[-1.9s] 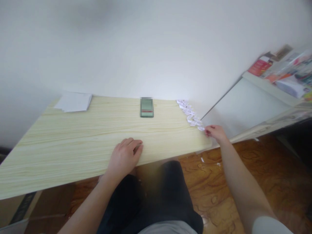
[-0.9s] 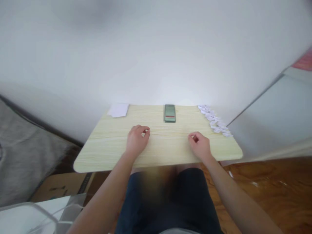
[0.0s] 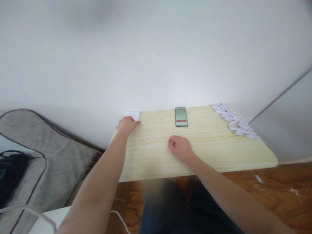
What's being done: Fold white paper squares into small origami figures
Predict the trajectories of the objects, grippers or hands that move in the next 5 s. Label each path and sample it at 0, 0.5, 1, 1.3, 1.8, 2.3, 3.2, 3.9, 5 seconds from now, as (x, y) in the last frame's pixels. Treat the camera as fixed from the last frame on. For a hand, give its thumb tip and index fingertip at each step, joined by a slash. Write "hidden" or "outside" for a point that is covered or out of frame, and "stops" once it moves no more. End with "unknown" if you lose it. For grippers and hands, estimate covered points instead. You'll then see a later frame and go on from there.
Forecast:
white paper square: (131, 116) (131, 117) (131, 116) (163, 143) (179, 164) (179, 180) (182, 186) (181, 186) (173, 168)
left hand: (140, 122)/(134, 123) (137, 123)/(134, 122) (128, 118)/(127, 118) (157, 143)/(156, 143) (173, 162)/(171, 154) (171, 172)/(170, 175) (173, 173)/(171, 179) (173, 174)/(172, 179) (166, 161)/(166, 166)
right hand: (171, 143)/(170, 144) (171, 143)/(170, 144) (171, 143)/(170, 144) (169, 146)/(171, 133) (177, 165)/(171, 162) (181, 177)/(171, 177) (186, 175)/(184, 181) (185, 175)/(185, 183) (182, 169)/(184, 177)

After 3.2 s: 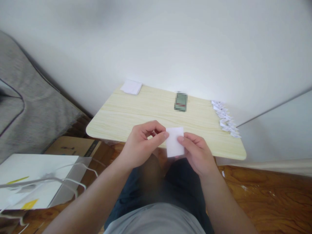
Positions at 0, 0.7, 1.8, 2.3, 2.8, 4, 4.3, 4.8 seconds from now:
white paper square: (175, 142) (174, 141) (168, 131) (174, 136) (174, 132) (175, 140) (176, 143) (178, 144)
left hand: (168, 133)/(164, 138) (168, 133)/(165, 139) (162, 126)/(160, 132) (169, 132)/(166, 136) (170, 131)/(166, 134) (173, 134)/(171, 135) (174, 136)/(173, 140) (174, 138)/(174, 141)
right hand: (179, 138)/(175, 144) (178, 138)/(175, 145) (175, 136)/(173, 144) (178, 131)/(177, 138) (178, 132)/(178, 141) (179, 145)/(180, 146) (180, 141)/(180, 141) (181, 142)/(182, 140)

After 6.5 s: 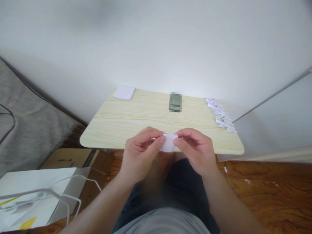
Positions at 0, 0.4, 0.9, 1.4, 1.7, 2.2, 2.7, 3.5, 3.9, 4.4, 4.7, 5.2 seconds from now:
white paper square: (169, 143) (172, 146) (170, 146) (170, 144) (170, 144) (171, 145) (170, 148) (169, 145) (169, 141) (166, 135) (167, 133) (171, 138)
left hand: (166, 139)/(168, 138) (169, 143)/(171, 142) (166, 142)/(168, 141) (166, 140)/(168, 138) (166, 140)/(168, 138) (169, 141)/(168, 140) (168, 144)/(168, 144) (167, 141)/(165, 141) (164, 136)/(163, 136) (161, 132)/(161, 133) (161, 133)/(160, 133) (167, 134)/(168, 137)
right hand: (175, 142)/(175, 137) (175, 143)/(176, 140) (176, 142)/(175, 137) (176, 141)/(177, 135) (176, 142)/(177, 138) (177, 141)/(177, 138) (176, 142)/(176, 140) (174, 143)/(172, 140) (172, 139)/(172, 145) (170, 139)/(168, 142) (174, 134)/(172, 138) (176, 133)/(177, 137)

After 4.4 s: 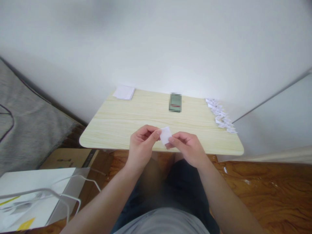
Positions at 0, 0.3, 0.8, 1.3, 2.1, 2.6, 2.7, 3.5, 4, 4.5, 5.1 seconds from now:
white paper square: (166, 135) (167, 134) (171, 138) (171, 138) (173, 134) (170, 132) (171, 134) stops
left hand: (161, 132)/(160, 133) (161, 133)/(160, 134) (167, 135)/(167, 137) (166, 136)/(166, 134) (169, 134)/(168, 136) (167, 134)/(169, 124) (168, 134)/(170, 131) (164, 141)/(170, 139) (165, 140)/(170, 139) (166, 141)/(171, 139) (168, 146)/(174, 140)
right hand: (170, 139)/(168, 142) (173, 134)/(172, 138) (176, 133)/(177, 138) (176, 133)/(175, 135) (179, 131)/(176, 126) (176, 138)/(172, 138) (177, 139)/(173, 139) (175, 134)/(175, 135) stops

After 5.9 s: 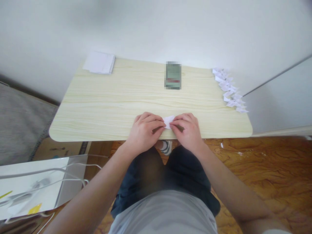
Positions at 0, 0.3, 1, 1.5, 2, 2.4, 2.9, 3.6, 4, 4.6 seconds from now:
white paper square: (169, 122) (170, 121) (169, 120) (169, 120) (168, 120) (168, 121) (167, 121) (165, 123) (161, 128) (162, 134)
left hand: (163, 127)/(166, 127) (165, 123)/(166, 122) (165, 122)/(165, 123) (164, 121)/(166, 120) (162, 121)/(166, 122) (159, 122)/(165, 123) (156, 128)/(162, 127) (159, 137)/(165, 133) (162, 141)/(169, 137) (159, 139)/(162, 133)
right hand: (172, 125)/(170, 126) (172, 125)/(171, 126) (170, 125)/(170, 126) (170, 125)/(170, 125) (170, 125)/(169, 123) (171, 129)/(169, 126) (168, 136)/(167, 127) (172, 126)/(169, 125) (166, 123)/(167, 117) (168, 138)/(164, 133)

